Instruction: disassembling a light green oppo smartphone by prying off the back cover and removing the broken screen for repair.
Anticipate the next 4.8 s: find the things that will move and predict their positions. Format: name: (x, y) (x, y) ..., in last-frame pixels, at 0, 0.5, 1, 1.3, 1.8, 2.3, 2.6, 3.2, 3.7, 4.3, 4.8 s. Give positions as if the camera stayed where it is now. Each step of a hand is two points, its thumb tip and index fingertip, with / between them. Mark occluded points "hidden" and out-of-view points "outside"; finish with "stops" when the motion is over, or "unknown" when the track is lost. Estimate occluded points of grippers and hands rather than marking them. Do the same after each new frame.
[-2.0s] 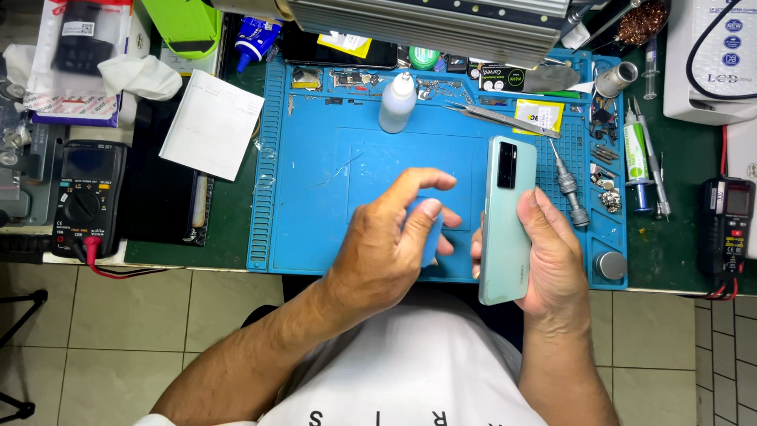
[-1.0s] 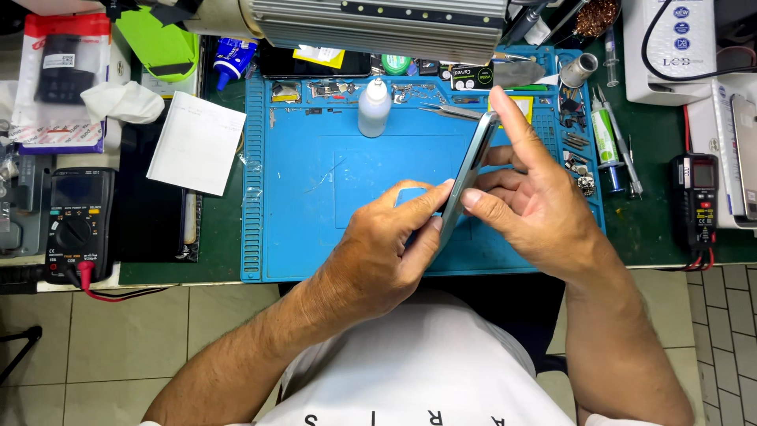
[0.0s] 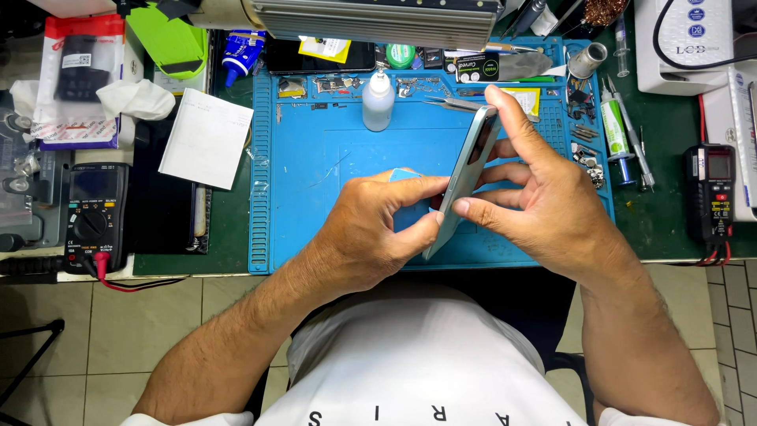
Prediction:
light green Oppo smartphone: (461, 180) (465, 180) (466, 183) (465, 185) (458, 180) (452, 177) (448, 179) (439, 166) (430, 170) (437, 176) (459, 186)
blue plastic pry pick: (408, 193) (412, 197) (413, 203) (413, 205) (412, 201) (404, 194) (402, 187) (389, 192) (377, 195) (382, 204) (409, 209)
left hand: (437, 216)/(453, 188) (442, 221)/(462, 189) (444, 225)/(463, 191) (442, 225)/(467, 192) (438, 224)/(457, 188) (433, 204)/(438, 192) (432, 196)/(427, 203) (411, 177)/(440, 179) (401, 174)/(425, 167) (410, 182)/(428, 172) (433, 192)/(447, 172)
right hand: (457, 213)/(491, 89) (449, 239)/(490, 92) (455, 236)/(485, 98) (455, 237)/(486, 94) (452, 236)/(479, 90) (429, 241)/(477, 93) (428, 220)/(469, 83) (403, 208)/(455, 79) (457, 150)/(462, 84) (479, 151)/(480, 97) (467, 173)/(467, 132)

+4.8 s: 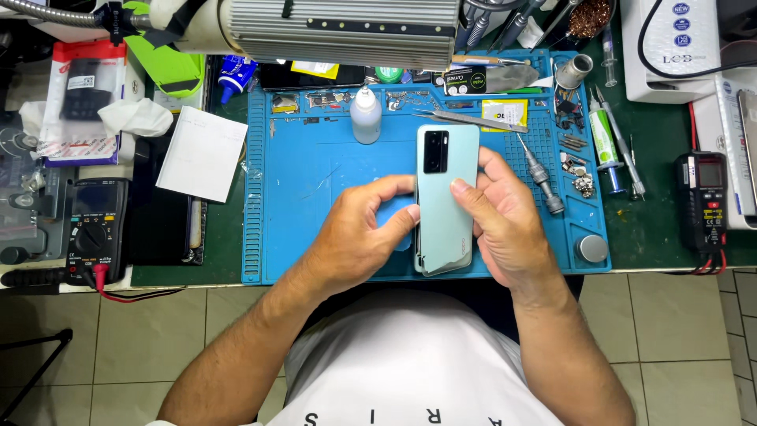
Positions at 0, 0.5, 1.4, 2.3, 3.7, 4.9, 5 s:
light green Oppo smartphone: (446, 199) (447, 199) (444, 198) (456, 229) (450, 235) (475, 194) (476, 195)
blue plastic pry pick: (396, 221) (403, 209) (393, 207) (408, 220) (392, 218) (353, 191) (353, 191)
left hand: (419, 205)/(434, 185) (416, 210)/(427, 167) (400, 189)/(384, 211) (411, 203)/(412, 221) (389, 196)/(395, 213) (437, 257)/(402, 192) (437, 255)/(402, 193)
right hand: (453, 186)/(454, 146) (421, 235)/(483, 120) (406, 230)/(486, 123) (445, 194)/(470, 159) (465, 183)/(461, 161) (533, 184)/(532, 161) (534, 186)/(535, 161)

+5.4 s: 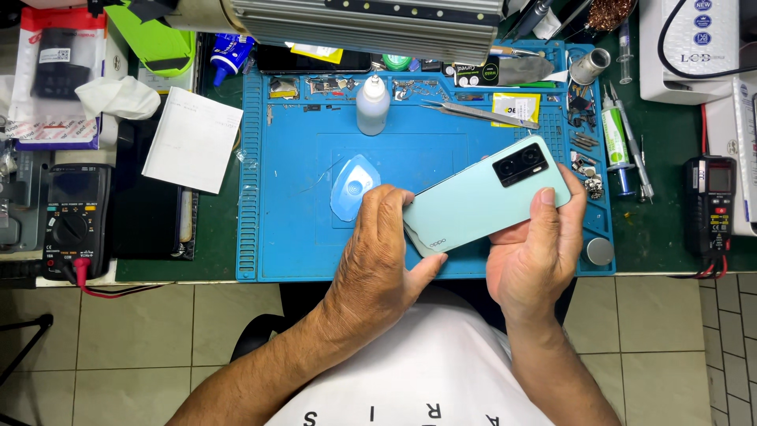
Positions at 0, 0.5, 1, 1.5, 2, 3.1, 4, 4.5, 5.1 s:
light green Oppo smartphone: (486, 196) (489, 198) (486, 198) (515, 198) (520, 201) (495, 211) (487, 227) (484, 224) (471, 208)
left hand: (440, 258)/(410, 199) (405, 222)/(419, 192) (411, 223)/(425, 207) (412, 223)/(435, 217) (415, 221)/(436, 221) (450, 232)/(448, 244) (447, 241)/(440, 257) (455, 247)/(443, 225) (432, 259)/(446, 230)
right hand: (551, 193)/(552, 161) (555, 179)/(549, 147) (569, 180)/(546, 133) (609, 204)/(593, 126) (610, 214)/(605, 132) (578, 174)/(530, 112) (571, 184)/(523, 125) (563, 177)/(506, 124) (501, 209)/(502, 135)

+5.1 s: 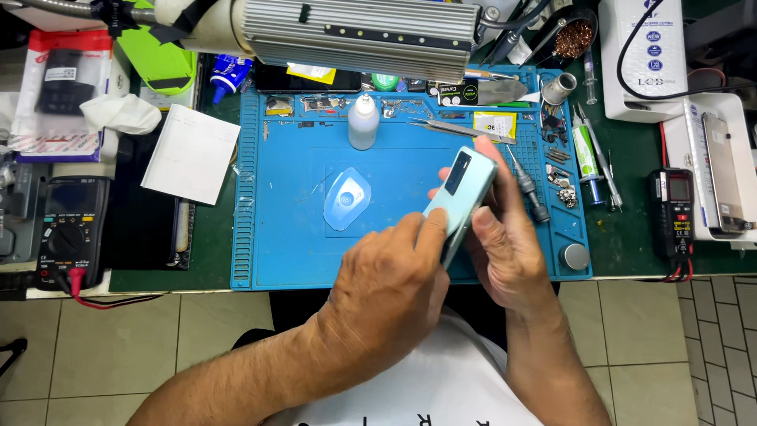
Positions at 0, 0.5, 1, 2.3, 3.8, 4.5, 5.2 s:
light green Oppo smartphone: (458, 211) (462, 207) (453, 218) (441, 226) (469, 223) (445, 234) (448, 228)
blue plastic pry pick: (347, 199) (347, 199) (347, 199) (347, 199) (347, 199) (345, 196) (324, 191)
left hand: (423, 259)/(436, 231) (424, 232)/(444, 176) (417, 250)/(439, 186) (415, 220)/(425, 203) (373, 223)/(347, 196) (357, 210)/(321, 192) (330, 194)/(306, 161)
right hand: (484, 210)/(484, 145) (446, 262)/(464, 151) (456, 243)/(463, 139) (435, 250)/(439, 147) (460, 204)/(448, 183) (422, 267)/(420, 186) (435, 238)/(437, 169)

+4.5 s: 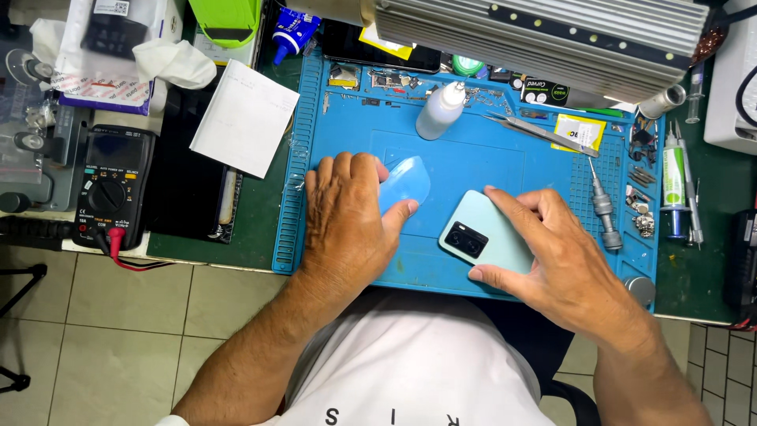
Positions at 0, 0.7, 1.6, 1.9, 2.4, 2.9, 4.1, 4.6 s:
light green Oppo smartphone: (506, 246) (510, 241) (512, 241) (512, 241) (512, 241) (512, 241) (520, 240) (523, 242)
blue plastic pry pick: (402, 187) (382, 180) stops
flat metal pry blade: hidden hidden hidden hidden hidden (403, 206) (437, 227) (437, 227)
left hand: (415, 206)/(381, 182) (393, 187)/(374, 147) (388, 182)/(383, 167) (432, 206)/(431, 190) (507, 221)/(538, 213) (421, 215)/(423, 202) (438, 225)/(435, 238) (440, 227)/(437, 238)
right hand: (476, 278)/(489, 190) (496, 250)/(512, 174) (635, 103)/(644, 119) (656, 118)/(667, 116) (579, 228)/(597, 213) (525, 258)/(554, 189) (455, 251)/(498, 197) (457, 250)/(501, 198)

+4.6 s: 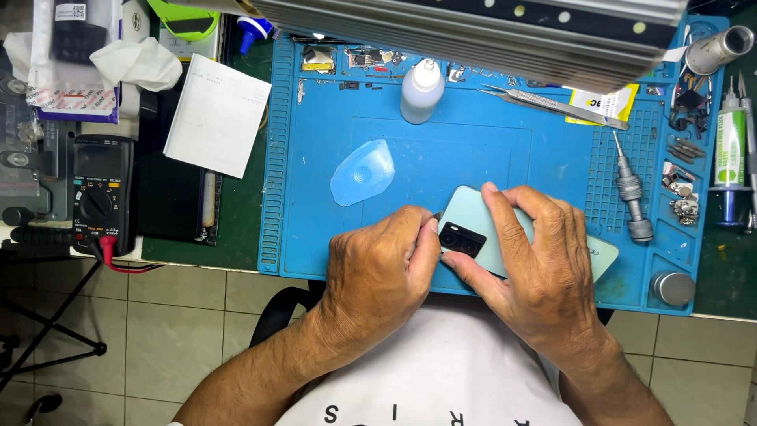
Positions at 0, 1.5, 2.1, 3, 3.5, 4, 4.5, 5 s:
flat metal pry blade: (435, 218) (433, 219) (439, 211) (449, 198) stops
left hand: (423, 226)/(420, 239) (426, 220)/(424, 243) (422, 227)/(424, 253) (441, 202)/(421, 224) (437, 199)/(417, 223) (437, 198)/(427, 218) (435, 210)/(424, 221) (436, 202)/(425, 216)

